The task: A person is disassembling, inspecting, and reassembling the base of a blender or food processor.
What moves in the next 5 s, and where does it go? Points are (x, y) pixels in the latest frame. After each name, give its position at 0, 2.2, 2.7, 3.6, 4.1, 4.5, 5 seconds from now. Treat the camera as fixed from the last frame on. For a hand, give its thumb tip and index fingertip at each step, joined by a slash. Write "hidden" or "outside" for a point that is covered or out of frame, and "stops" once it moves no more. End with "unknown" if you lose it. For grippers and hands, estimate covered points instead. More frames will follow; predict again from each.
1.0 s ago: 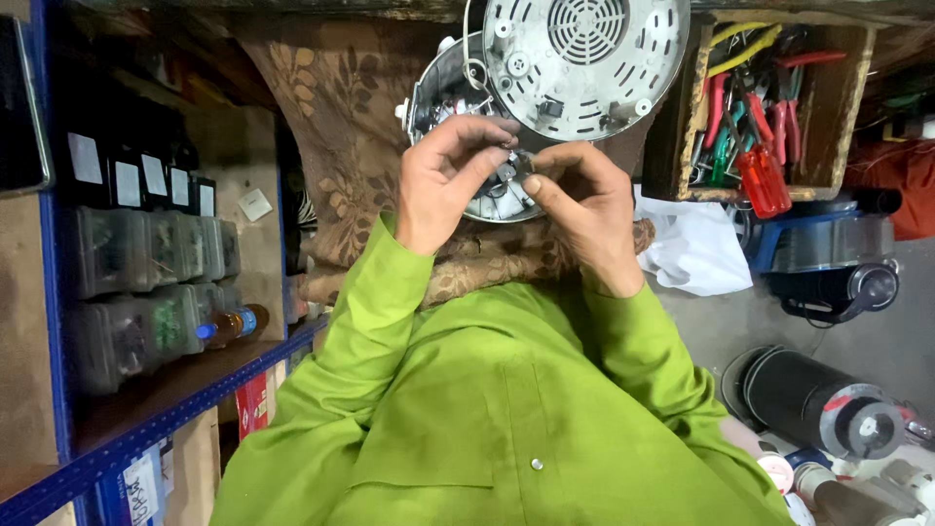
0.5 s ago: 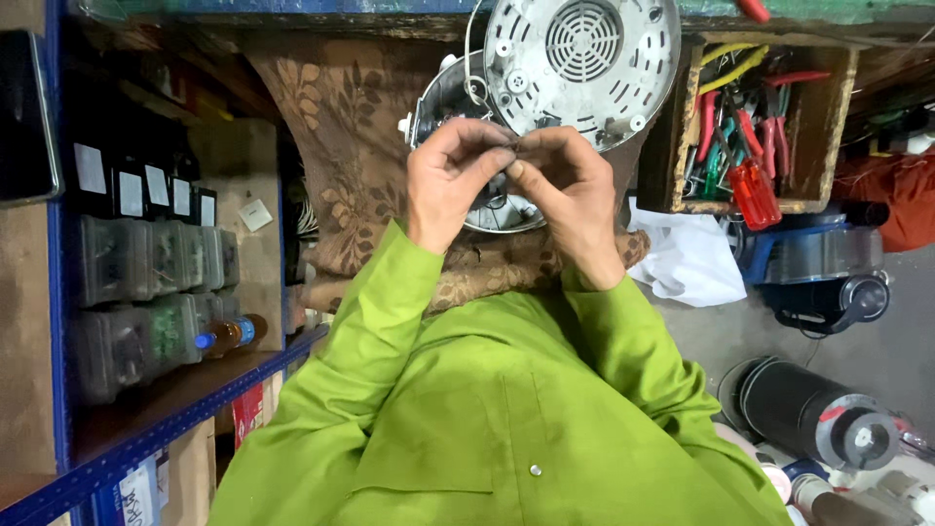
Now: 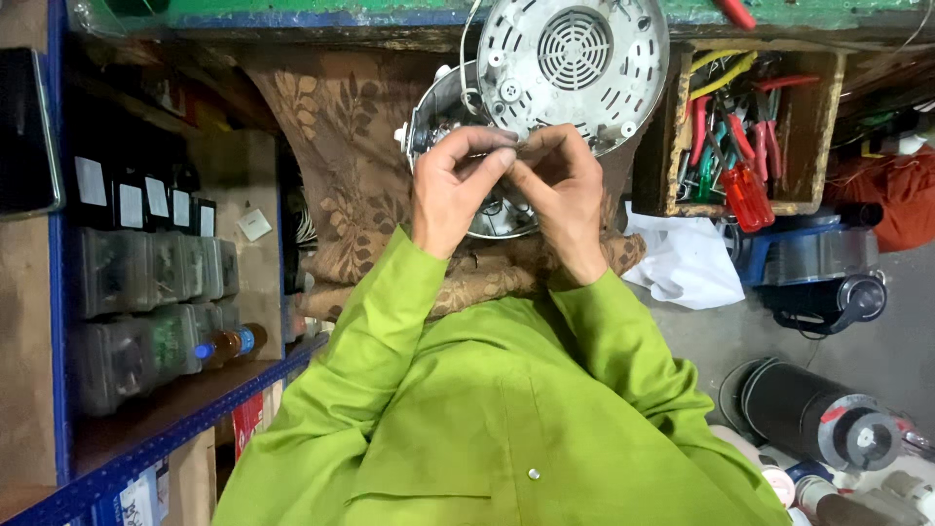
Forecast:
red-handled wire cutters: (735, 13) hidden hidden (537, 111) (533, 117) (525, 116) (530, 97)
thin motor wires: (517, 146) (490, 120) (491, 118) (473, 101) (476, 105) (472, 102) (470, 130)
left hand: (507, 151)/(510, 141) (486, 133)/(477, 117) (490, 134)/(487, 111) (476, 110)/(478, 103) (480, 116)/(478, 97) (468, 98)/(474, 94) (456, 53)/(458, 52)

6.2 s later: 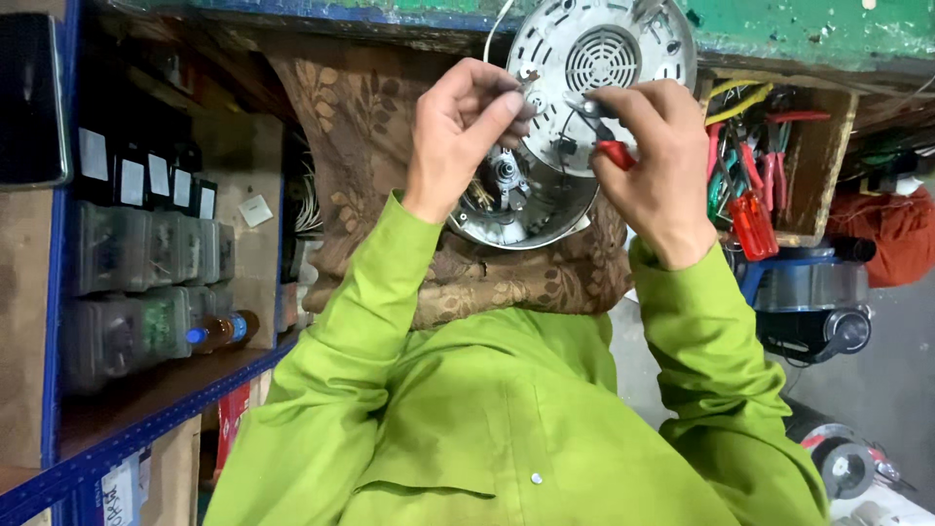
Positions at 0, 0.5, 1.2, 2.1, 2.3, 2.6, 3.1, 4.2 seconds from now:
red-handled wire cutters: (603, 136) (566, 129) (592, 131) (594, 134) (587, 134) (584, 137) (590, 136) (623, 202)
thin motor wires: (523, 91) (523, 97) (512, 146) (549, 106) (546, 107) (546, 108) (543, 120) (565, 125)
left hand: (519, 100)/(516, 92) (521, 108)/(521, 98) outside (542, 107)/(540, 99) (548, 115)/(544, 105) (546, 114)/(543, 105) (556, 122)/(527, 127) (574, 130)/(575, 121)
right hand: (613, 143)/(598, 92) (581, 140)/(562, 91) (599, 139)/(590, 97) (606, 147)/(586, 91) (600, 146)/(579, 90) (597, 147)/(582, 98) (598, 145)/(584, 105) (611, 207)/(617, 162)

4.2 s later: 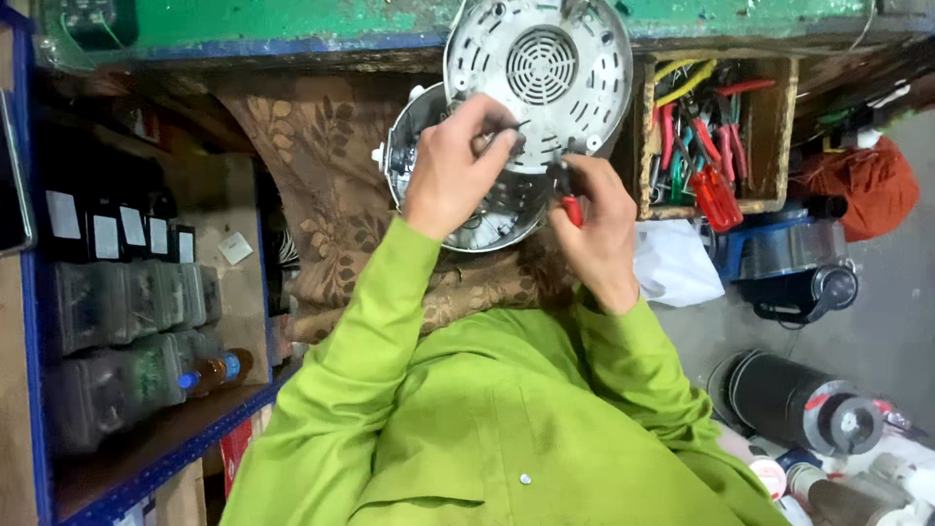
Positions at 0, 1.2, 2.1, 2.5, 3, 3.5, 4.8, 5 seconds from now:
red-handled wire cutters: (567, 196) (531, 195) (730, 112) (727, 134) stops
thin motor wires: (511, 129) (503, 163) (497, 164) (504, 159) (509, 160) (493, 156) (508, 158) (511, 166)
left hand: (514, 133)/(514, 124) (505, 166)/(507, 150) (498, 183)/(492, 138) (496, 172)/(498, 147) (489, 170)/(499, 153) (482, 159)/(497, 147) (493, 169)/(498, 153) (493, 170)/(503, 163)
right hand: (563, 201)/(561, 158) (528, 204)/(520, 167) (714, 129)/(762, 82) (528, 172)/(525, 122) (519, 164)/(520, 154) (502, 172)/(498, 170) (510, 160)/(516, 157) (506, 176)/(513, 176)

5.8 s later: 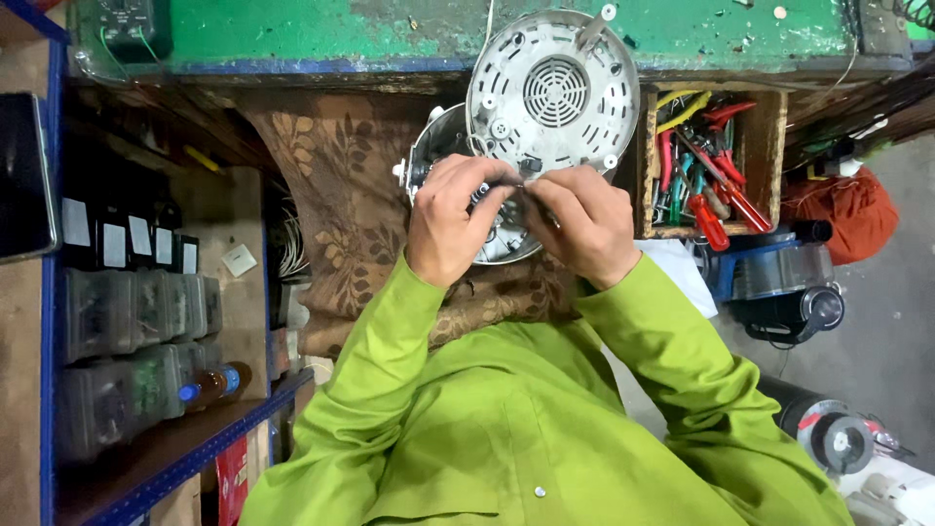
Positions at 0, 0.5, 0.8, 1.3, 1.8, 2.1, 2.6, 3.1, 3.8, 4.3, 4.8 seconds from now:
right hand: (529, 195)/(529, 185) (530, 195)/(541, 168) (533, 190)/(532, 191) (541, 192)/(545, 176) (531, 193)/(528, 191) (537, 192)/(535, 190) (531, 196)/(542, 177) (533, 185)/(531, 177) (520, 186)/(528, 175) (598, 132)/(593, 117) outside

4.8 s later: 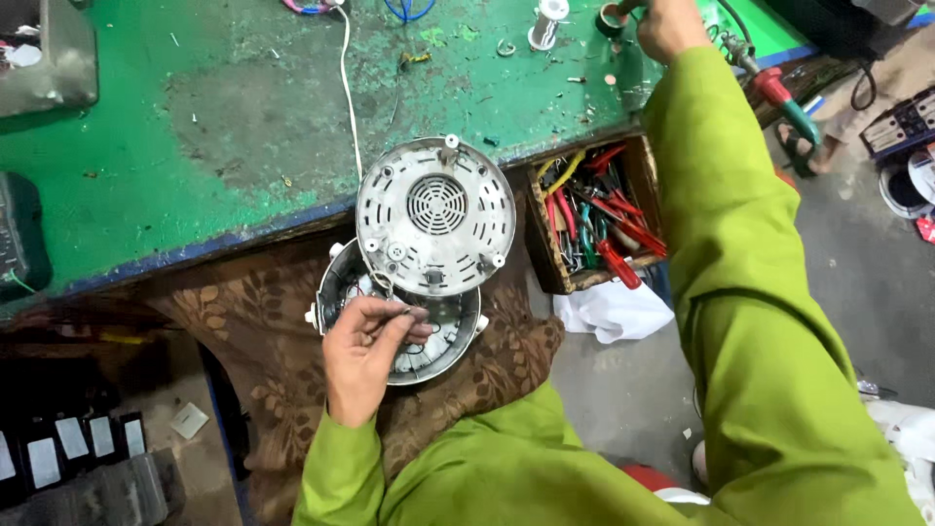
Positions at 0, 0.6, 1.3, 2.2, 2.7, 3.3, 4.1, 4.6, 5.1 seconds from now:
black electrical tape roll: (612, 19) (605, 52) (431, 328) (445, 335) (422, 293) (418, 309) (425, 311) (421, 325) (406, 291)
right hand: (629, 16)/outside (599, 72)/(603, 68) (432, 344)/(447, 337) (441, 346)/(442, 319) (429, 298)/(428, 289) (421, 310)/(418, 302) (415, 316)/(419, 305) (426, 348)/(433, 341) (429, 332)/(410, 292)

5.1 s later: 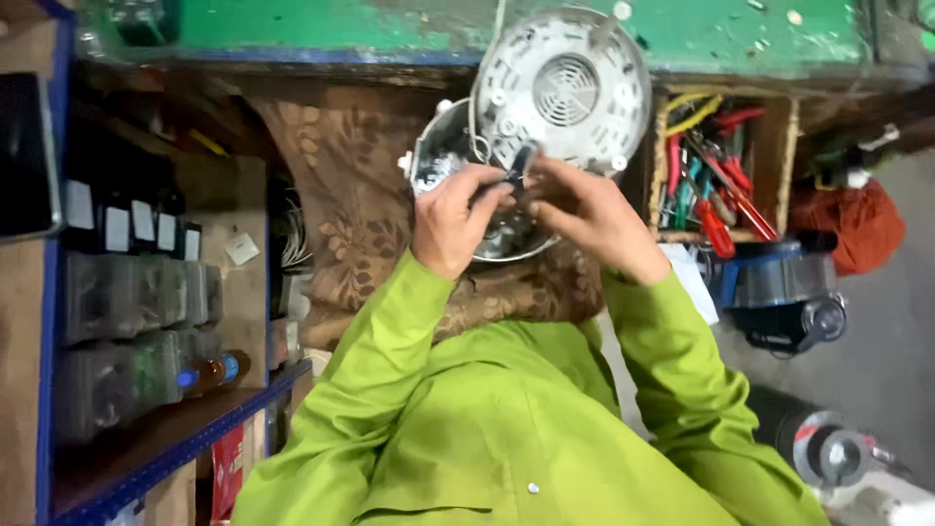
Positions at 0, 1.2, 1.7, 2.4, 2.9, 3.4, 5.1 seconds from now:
black electrical tape roll: (522, 162) (524, 157) (526, 164) (535, 244) (524, 208) (529, 168) hidden
thin motor wires: (510, 180) (515, 182) (512, 189) (516, 184) (507, 181) (515, 189) (490, 149)
left hand: (506, 186)/(506, 177) (506, 185)/(510, 177) (515, 193)/(516, 180) (513, 182)/(514, 176) (506, 181)/(506, 175) (524, 194)/(510, 171) (471, 134)/(486, 132)
right hand: (530, 211)/(523, 166) (550, 212)/(528, 164) (530, 230)/(522, 170) (542, 292)/(525, 253) (540, 261)/(518, 219) (531, 218)/(526, 171) (518, 193)/(512, 175)

